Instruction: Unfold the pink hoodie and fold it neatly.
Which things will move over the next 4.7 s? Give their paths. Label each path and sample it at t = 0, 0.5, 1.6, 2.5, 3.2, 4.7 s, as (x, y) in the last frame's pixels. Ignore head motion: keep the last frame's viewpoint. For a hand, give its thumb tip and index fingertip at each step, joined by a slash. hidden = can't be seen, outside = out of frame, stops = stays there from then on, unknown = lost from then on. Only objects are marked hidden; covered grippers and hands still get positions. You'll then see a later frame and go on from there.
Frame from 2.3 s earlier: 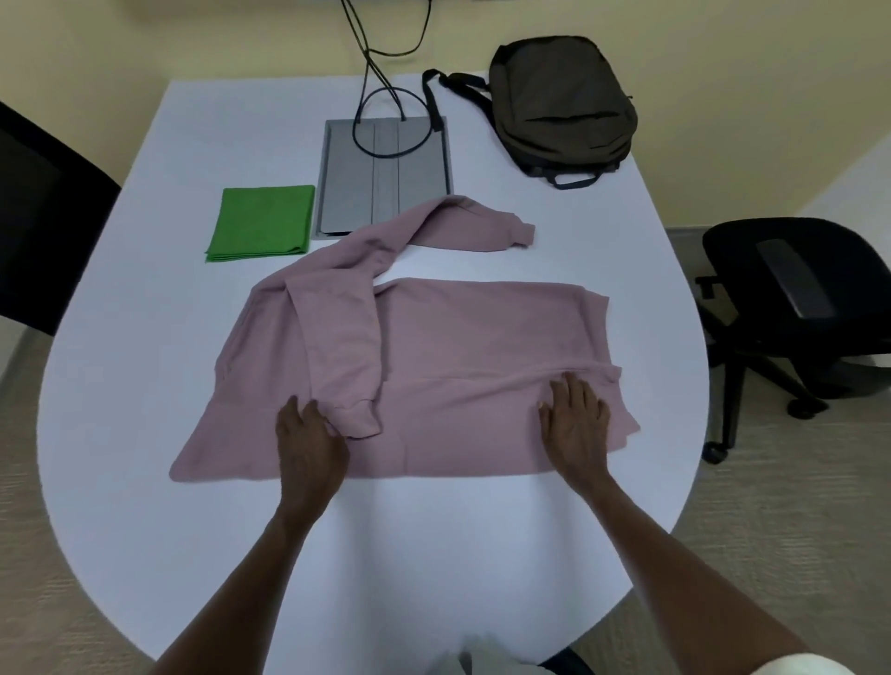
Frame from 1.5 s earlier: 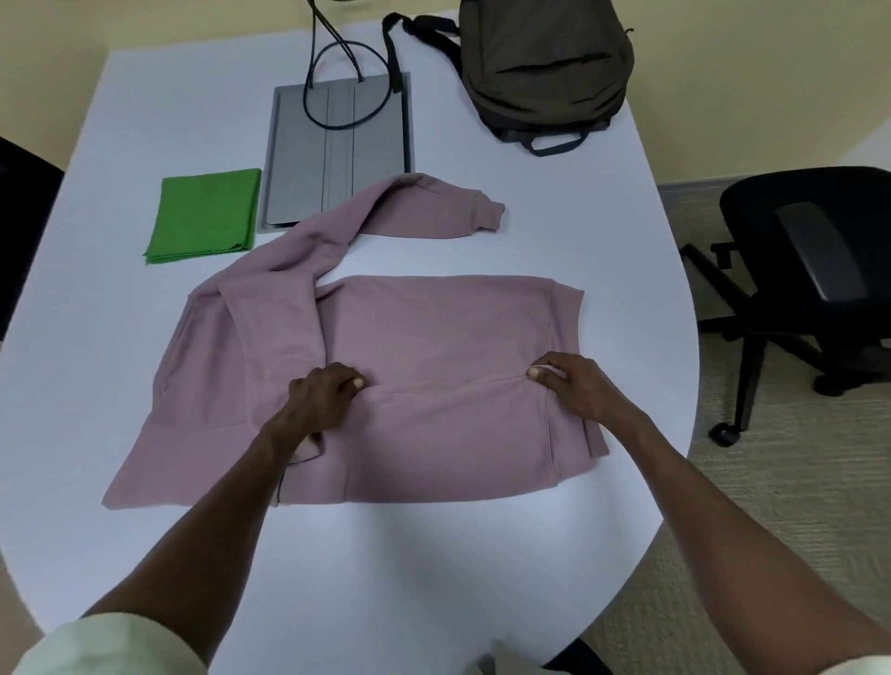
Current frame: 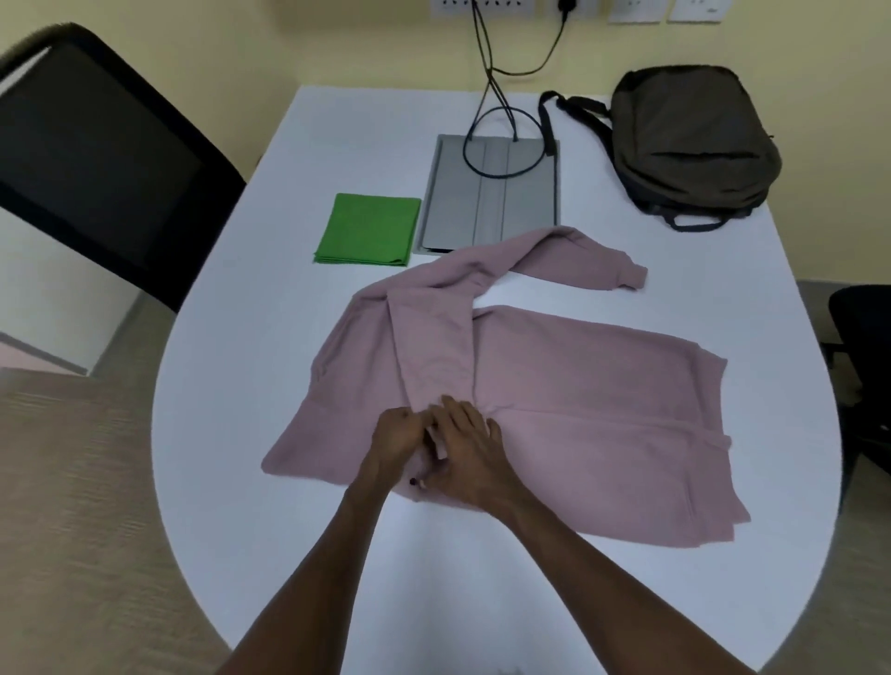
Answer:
pink hoodie: (494, 411) (486, 401) (537, 407) (514, 395) (502, 399) (495, 437)
left hand: (430, 416)/(433, 429) (442, 359)/(474, 379) (412, 454)/(384, 443) (514, 478)/(486, 418) (355, 320)/(352, 302) (322, 377)/(287, 408)
right hand: (428, 474)/(435, 411) (572, 365)/(562, 355) (732, 528)/(705, 526) (648, 507)/(644, 460) (632, 367)/(632, 353) (671, 480)/(647, 469)

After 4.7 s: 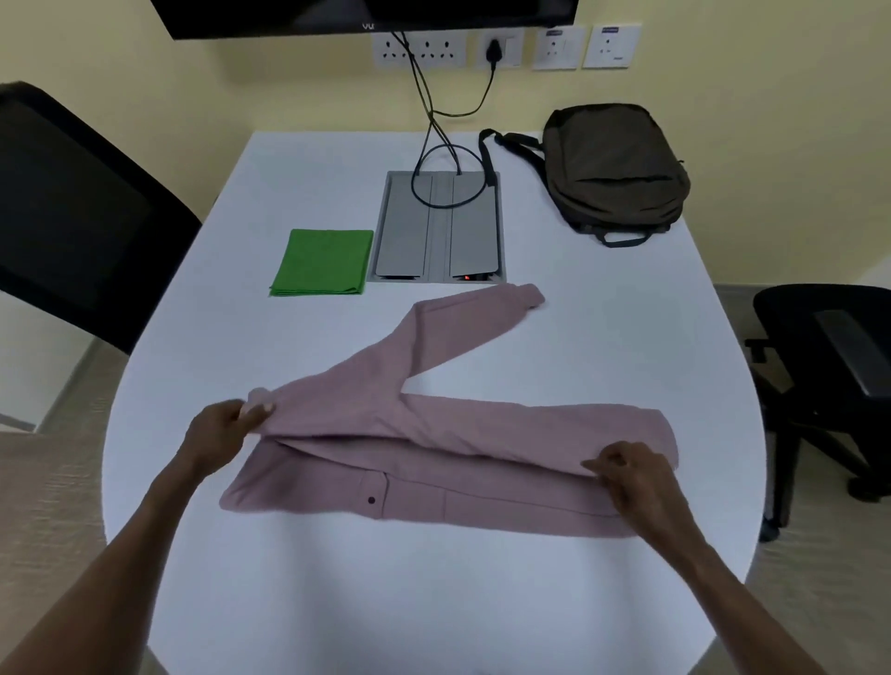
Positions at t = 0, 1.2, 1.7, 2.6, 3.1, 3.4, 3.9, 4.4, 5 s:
pink hoodie: (445, 445) (451, 450) (434, 454) (438, 463) (452, 444) (444, 473) (447, 467) (462, 455) (460, 466)
left hand: (273, 402)/(240, 436) (346, 429)/(296, 420) (302, 406)/(291, 436) (346, 471)/(330, 480) (364, 362)/(384, 404) (374, 392)/(394, 373) (392, 472)/(407, 460) (349, 450)/(327, 461) (313, 474)/(305, 480)
right hand: (612, 472)/(590, 464) (545, 411)/(575, 411) (375, 387)/(388, 378) (409, 393)/(416, 393) (382, 507)/(368, 473) (424, 373)/(417, 390) (477, 336)/(472, 319) (623, 348)/(634, 339) (641, 419)/(652, 409)

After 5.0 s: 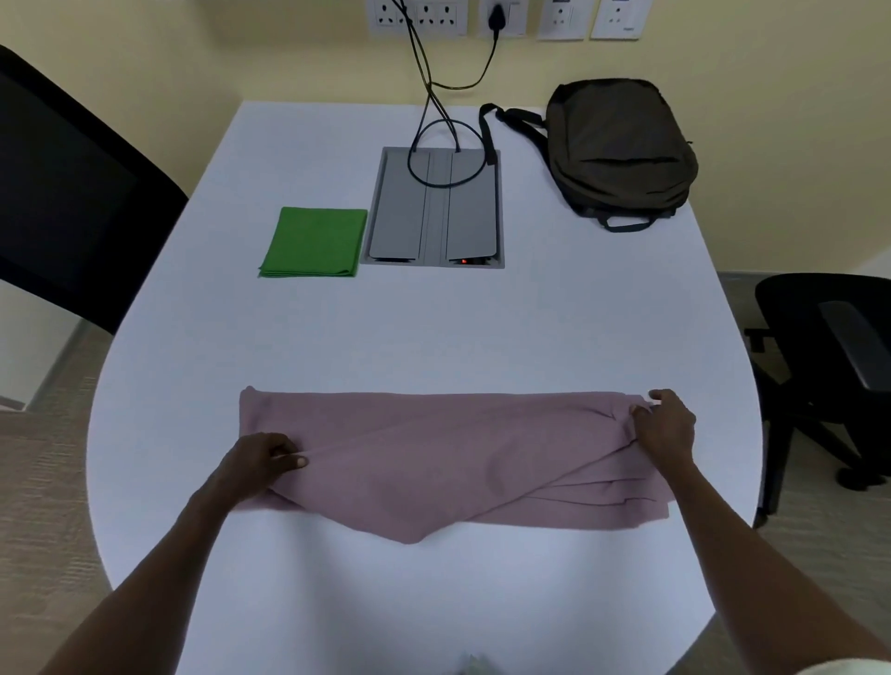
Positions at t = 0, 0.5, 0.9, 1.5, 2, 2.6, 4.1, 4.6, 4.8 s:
pink hoodie: (452, 457) (452, 456) (452, 459) (454, 460) (465, 460) (473, 458) (513, 456) (538, 463) (566, 459)
left hand: (302, 463)/(294, 468) (437, 482)/(415, 420) (423, 485)/(397, 423) (444, 496)/(421, 435) (489, 496)/(444, 444) (579, 504)/(527, 455) (536, 492)/(501, 447) (582, 529)/(536, 473) (607, 540)/(554, 470)
right hand: (638, 412)/(651, 401) (490, 470)/(505, 412) (520, 457)/(538, 410) (571, 453)/(603, 415) (632, 440)/(687, 429) (624, 434)/(639, 439) (671, 459)/(681, 452) (708, 452)/(712, 449) (737, 439)/(733, 432)

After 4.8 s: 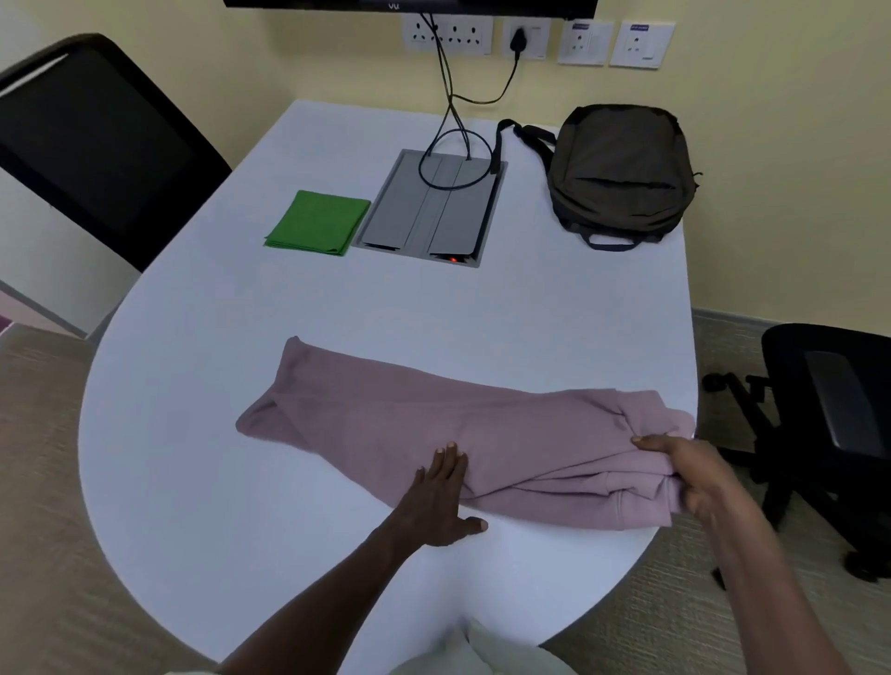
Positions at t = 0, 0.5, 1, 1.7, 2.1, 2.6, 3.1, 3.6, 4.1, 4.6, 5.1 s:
pink hoodie: (466, 438) (479, 410) (411, 408) (372, 394) (370, 401) (358, 398) (372, 408) (372, 408) (369, 387) (378, 359) (372, 383)
left hand: (486, 521)/(460, 450) (492, 471)/(478, 446) (359, 448)/(335, 422) (216, 419)/(228, 412) (311, 415)/(281, 411) (327, 384)/(311, 353) (365, 387)/(347, 350) (360, 405)/(346, 377) (329, 384)/(320, 305) (320, 352)/(322, 333) (323, 407)/(333, 405)
right hand: (625, 447)/(633, 444) (572, 353)/(584, 352) (417, 313)/(435, 324) (298, 367)/(297, 374) (363, 399)/(380, 352) (355, 406)/(381, 358) (379, 418)/(412, 371) (423, 395)/(479, 377) (410, 375)/(411, 343) (444, 354)/(440, 312) (444, 422)/(434, 421)

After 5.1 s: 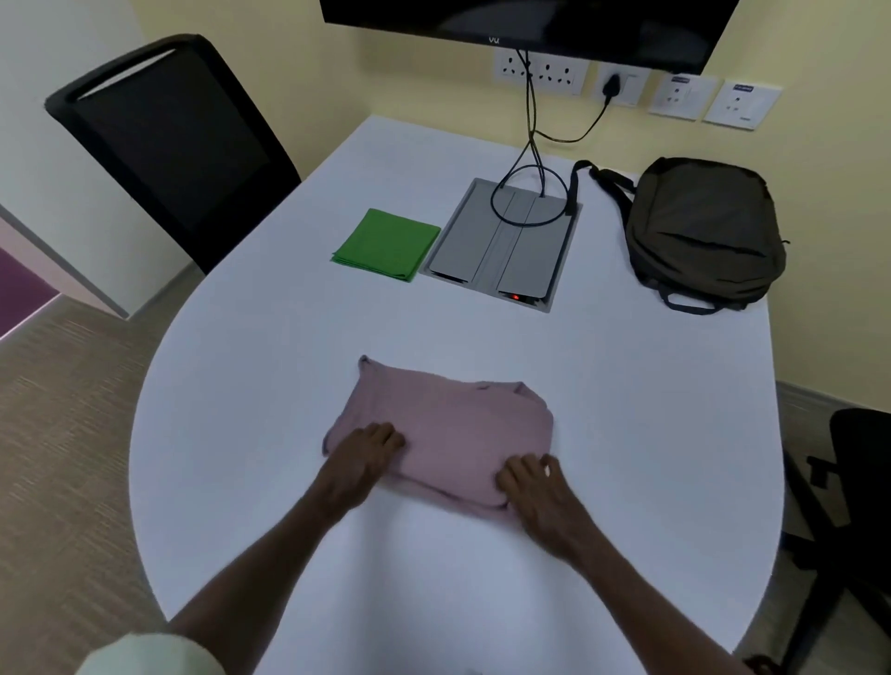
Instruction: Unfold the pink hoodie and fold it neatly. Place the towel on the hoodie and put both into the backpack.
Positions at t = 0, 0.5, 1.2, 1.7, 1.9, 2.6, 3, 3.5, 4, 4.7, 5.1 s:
pink hoodie: (445, 431) (443, 458) (440, 453) (435, 434) (442, 426) (476, 419) (449, 431) (427, 435) (432, 430) stops
folded green towel: (387, 244) (387, 244) (387, 244) (387, 244) (387, 244) (387, 244) (387, 244) (387, 244) (387, 244) (388, 240) (398, 272)
left hand: (392, 451)/(399, 447) (438, 468)/(407, 415) (444, 484)/(373, 459) (445, 471)/(387, 438) (448, 456)/(392, 424) (474, 455)/(428, 434) (438, 472)/(397, 448) (427, 467)/(396, 455) (418, 394)/(370, 387) stops
right hand: (521, 487)/(507, 483) (475, 504)/(491, 449) (468, 515)/(502, 443) (467, 491)/(493, 432) (487, 469)/(499, 420) (540, 459)/(523, 393) (509, 484)/(494, 408) (493, 477)/(477, 410) (455, 312)/(452, 313) (415, 267)/(418, 272) (430, 269)/(439, 278)

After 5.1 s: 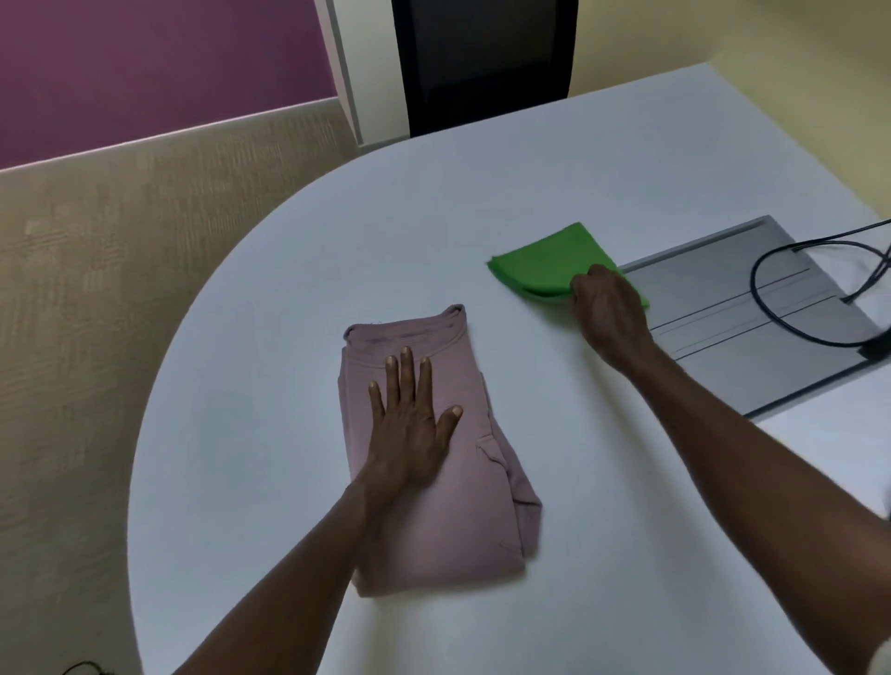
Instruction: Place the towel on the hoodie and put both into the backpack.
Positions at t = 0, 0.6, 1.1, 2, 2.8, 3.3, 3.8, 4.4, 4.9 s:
pink hoodie: (434, 457) (434, 457) (434, 457) (434, 457) (434, 463) (531, 428) (581, 404) stops
folded green towel: (560, 264) (564, 417) (588, 475) (425, 437) (427, 438) (533, 404) (581, 380) (587, 384) (587, 384)
left hand: (450, 403)/(417, 359) (549, 465)/(558, 463) (522, 477)/(554, 483) (351, 504)/(361, 492) (380, 483)/(367, 502) (482, 457)/(473, 447) (545, 445)/(540, 423) (497, 468)/(474, 441) (487, 544)/(463, 479)
right hand: (588, 289)/(588, 308) (605, 465)/(608, 455) (672, 514)/(661, 515) (504, 501)/(501, 508) (482, 486)/(522, 454) (590, 447)/(612, 427) (649, 410)/(662, 392) (662, 461)/(696, 434) (654, 580)/(692, 533)

